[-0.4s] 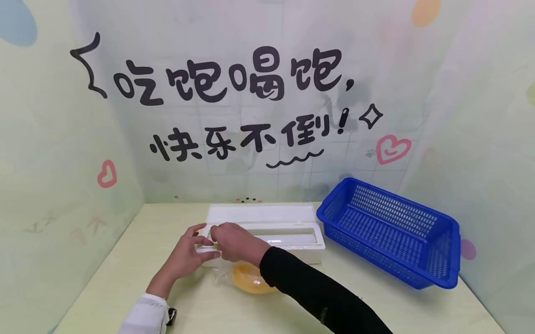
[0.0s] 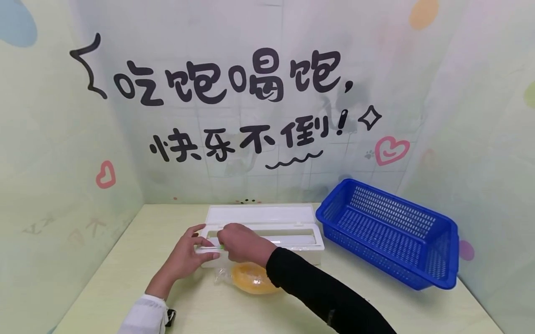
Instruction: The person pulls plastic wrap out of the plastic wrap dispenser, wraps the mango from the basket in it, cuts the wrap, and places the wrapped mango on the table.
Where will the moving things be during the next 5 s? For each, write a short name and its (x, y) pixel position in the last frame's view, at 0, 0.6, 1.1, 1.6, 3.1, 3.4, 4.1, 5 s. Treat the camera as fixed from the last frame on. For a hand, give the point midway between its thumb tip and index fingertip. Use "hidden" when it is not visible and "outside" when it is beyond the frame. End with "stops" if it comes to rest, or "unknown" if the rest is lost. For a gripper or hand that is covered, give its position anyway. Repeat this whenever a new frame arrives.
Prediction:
yellow mango in plastic wrap: (255, 277) (255, 277) (255, 277) (255, 277) (255, 277) (259, 266) (268, 278) (285, 264)
green sliding cutter: (222, 248) (245, 246) (264, 245) hidden (319, 244) stops
left hand: (209, 252) (209, 251) (209, 252) (208, 251) (210, 245) (208, 241) (203, 236) (261, 258)
right hand: (221, 249) (252, 248) (263, 249) (290, 246) (263, 254) (257, 271) (258, 283) (267, 278)

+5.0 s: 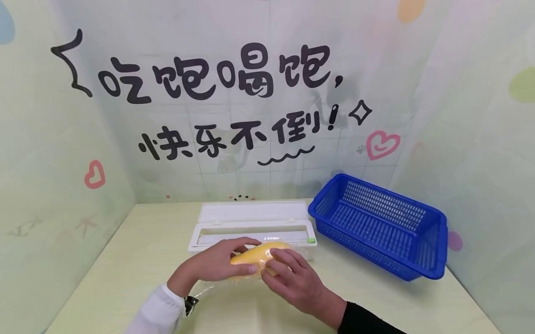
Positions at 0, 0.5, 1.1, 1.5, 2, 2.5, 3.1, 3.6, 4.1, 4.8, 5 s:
yellow mango in plastic wrap: (261, 259) (258, 259) (260, 257) (264, 249) (266, 250) (268, 245) (277, 236) (271, 237) (266, 241) (270, 232) (270, 239)
left hand: (253, 255) (255, 260) (259, 258) (257, 253) (261, 252) (266, 249) (269, 230) (243, 219) (237, 224) (250, 225) (253, 237)
right hand: (259, 274) (250, 277) (254, 233) (264, 230) (272, 224) (276, 220) (285, 216) (285, 216) (282, 223) (282, 224) (283, 232)

